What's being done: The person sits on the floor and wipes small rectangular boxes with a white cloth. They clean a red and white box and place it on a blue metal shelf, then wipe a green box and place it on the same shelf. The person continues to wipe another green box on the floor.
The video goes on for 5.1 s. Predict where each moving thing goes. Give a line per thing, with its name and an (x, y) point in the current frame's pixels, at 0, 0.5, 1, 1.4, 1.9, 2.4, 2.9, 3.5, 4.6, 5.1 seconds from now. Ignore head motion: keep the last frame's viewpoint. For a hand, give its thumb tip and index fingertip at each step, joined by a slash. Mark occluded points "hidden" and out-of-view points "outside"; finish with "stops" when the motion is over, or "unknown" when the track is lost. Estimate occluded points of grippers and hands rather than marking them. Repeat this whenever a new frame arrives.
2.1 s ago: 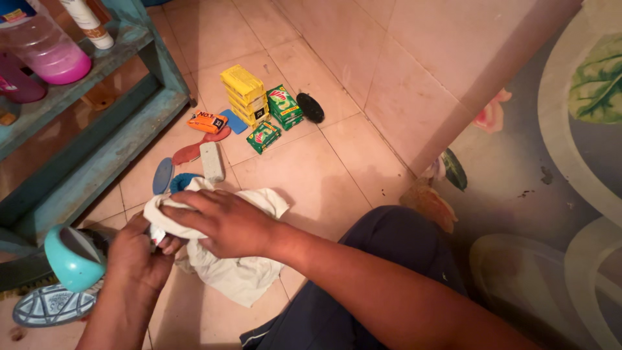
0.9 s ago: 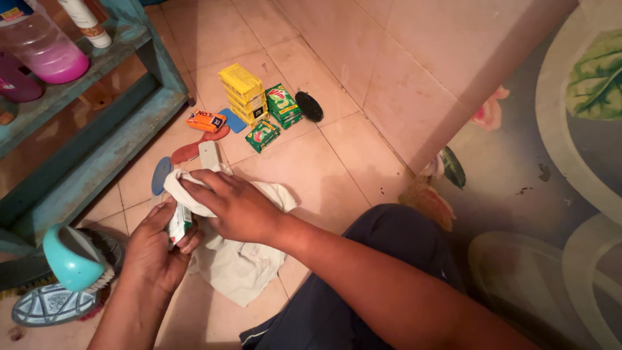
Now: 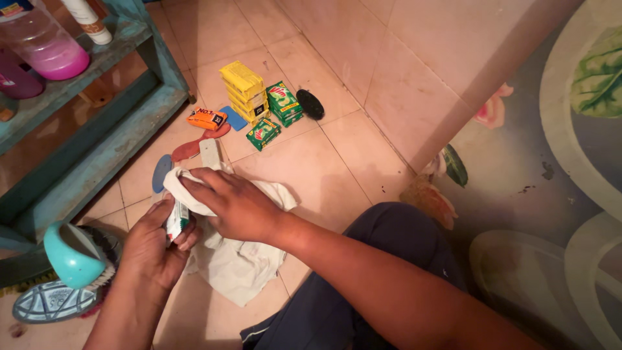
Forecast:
white cloth: (239, 249) (231, 259) (237, 249) (233, 256) (242, 250) (233, 264) (240, 255) (233, 261) (237, 254) (232, 263)
small green Vim soap packet: (177, 220) (149, 226) (175, 221) (145, 219) (196, 222) (148, 214) (186, 225) (156, 224) (184, 220) (151, 222)
left hand: (168, 195)/(178, 202) (145, 198)/(158, 197) (167, 195)/(176, 202) (124, 200)/(149, 193) (173, 198)/(192, 188) (128, 209)/(142, 198) (161, 200)/(179, 186) (132, 202)/(152, 193) (174, 196)/(186, 194) (143, 203)/(149, 197)
right hand: (212, 216)/(180, 180) (196, 237)/(155, 204) (213, 218)/(178, 181) (203, 234)/(155, 217) (216, 216)/(183, 187) (193, 244)/(148, 228) (218, 227)/(179, 197) (207, 240)/(160, 218) (205, 224)/(187, 187) (202, 246)/(161, 211)

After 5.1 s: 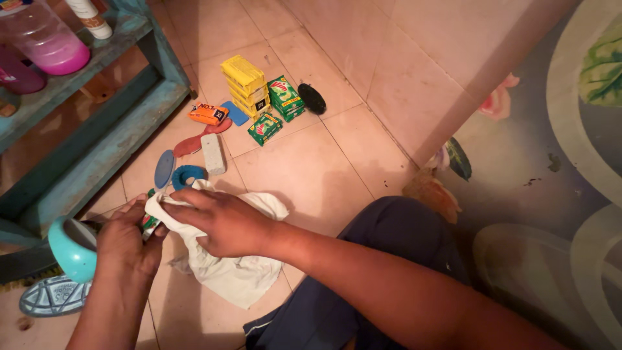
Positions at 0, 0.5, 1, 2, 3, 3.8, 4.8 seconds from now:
small green Vim soap packet: (151, 218) (175, 216) (141, 208) (153, 197) (168, 217) (189, 217) (136, 207)
left hand: (143, 198)/(149, 192) (167, 196)/(179, 187) (142, 196)/(147, 191) (138, 196)/(156, 186) (153, 200)/(170, 187) (174, 193)/(196, 184) (117, 205)/(143, 191)
right hand: (203, 242)/(160, 207) (210, 226)/(181, 185) (200, 239)/(157, 216) (199, 239)/(153, 214) (198, 228)/(170, 198) (204, 199)/(183, 173) (178, 247)/(144, 236)

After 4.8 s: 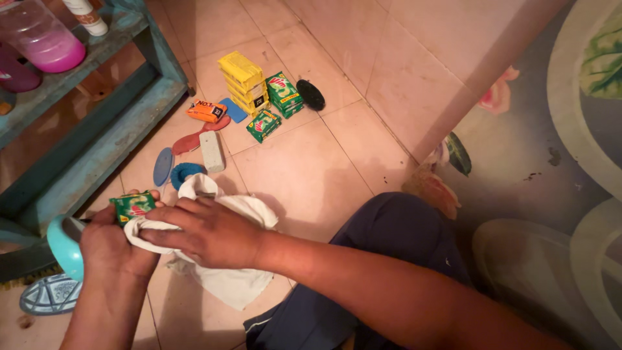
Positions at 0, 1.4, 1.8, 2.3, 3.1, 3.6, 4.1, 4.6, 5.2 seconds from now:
white cloth: (225, 264) (229, 258) (239, 248) (234, 249) (237, 247) (230, 251) (233, 252) (240, 247) (233, 249)
small green Vim soap packet: (134, 207) (155, 190) (193, 208) (155, 204) (173, 203) (141, 197) (162, 196) (193, 209) (137, 194)
left hand: (116, 206)/(141, 192) (138, 192)/(164, 180) (168, 193)/(185, 181) (136, 192)/(159, 177) (147, 189)/(168, 178) (118, 194)/(143, 181) (144, 197)/(164, 185) (168, 202)/(185, 191) (104, 187)/(132, 174)
right hand: (176, 248)/(141, 237) (191, 231)/(156, 215) (211, 203)/(185, 176) (200, 215)/(168, 193) (206, 204)/(178, 183) (199, 221)/(167, 208) (200, 226)/(166, 211) (211, 203)/(184, 185) (210, 216)/(182, 209)

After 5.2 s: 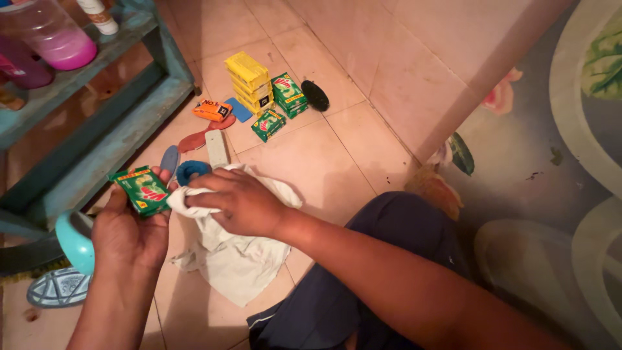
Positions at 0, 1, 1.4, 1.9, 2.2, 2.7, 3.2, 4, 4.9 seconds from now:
white cloth: (240, 244) (191, 259) stops
small green Vim soap packet: (144, 191) (172, 188) (164, 170) (92, 120) (3, 90) outside outside outside outside
left hand: (112, 183)/(140, 170) (156, 166)/(178, 166) (147, 164)/(156, 157) (86, 160)/(72, 109) (18, 127)/outside outside outside unknown
right hand: (216, 212)/(189, 205) (178, 223)/(166, 159) (182, 196)/(170, 143) (124, 153)/(88, 91) (53, 131)/outside outside outside outside outside

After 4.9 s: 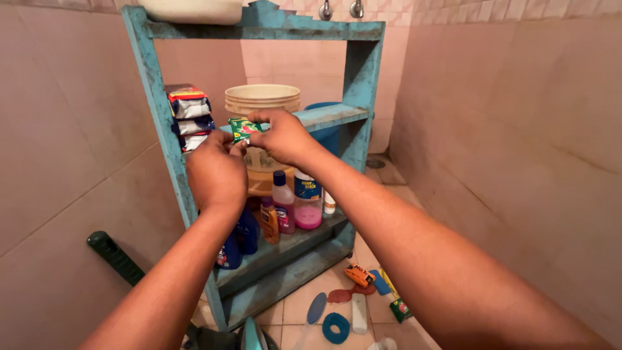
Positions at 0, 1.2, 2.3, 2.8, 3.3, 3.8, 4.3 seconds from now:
left hand: (240, 142)/(232, 140) (246, 149)/(231, 129) (281, 178)/(259, 162) (320, 218)/(302, 199) (368, 261)/(347, 238) (392, 290)/(374, 269) (391, 301)/(380, 283)
right hand: (249, 137)/(249, 117) (254, 130)/(256, 120) (291, 178)/(295, 158) (331, 221)/(334, 199) (381, 265)/(381, 242) (397, 284)/(396, 265) (399, 302)/(401, 280)

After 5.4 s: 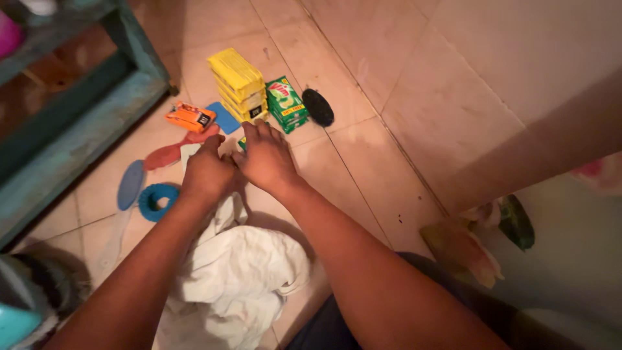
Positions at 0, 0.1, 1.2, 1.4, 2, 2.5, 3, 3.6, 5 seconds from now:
white cloth: (241, 282) (241, 282) (241, 282) (241, 282) (241, 282) (241, 282) (241, 282) (221, 278) (205, 290)
small green Vim soap packet: (243, 144) (243, 144) (258, 142) (255, 141) (159, 172) (9, 326) (13, 342) (40, 298) (56, 313)
left hand: (232, 156)/(221, 141) (235, 154)/(223, 136) (247, 155)/(244, 143) (243, 155)/(232, 137) (149, 153)/(165, 154) (77, 219)/(128, 212) (97, 218)/(139, 217) (69, 227)/(104, 223) (100, 227)/(125, 220)
right hand: (235, 156)/(247, 122) (236, 156)/(250, 122) (256, 155)/(265, 131) (247, 157)/(264, 127) (172, 183)/(185, 139) (112, 277)/(93, 218) (118, 286)/(99, 236) (177, 295)/(174, 236) (116, 287)/(91, 273)

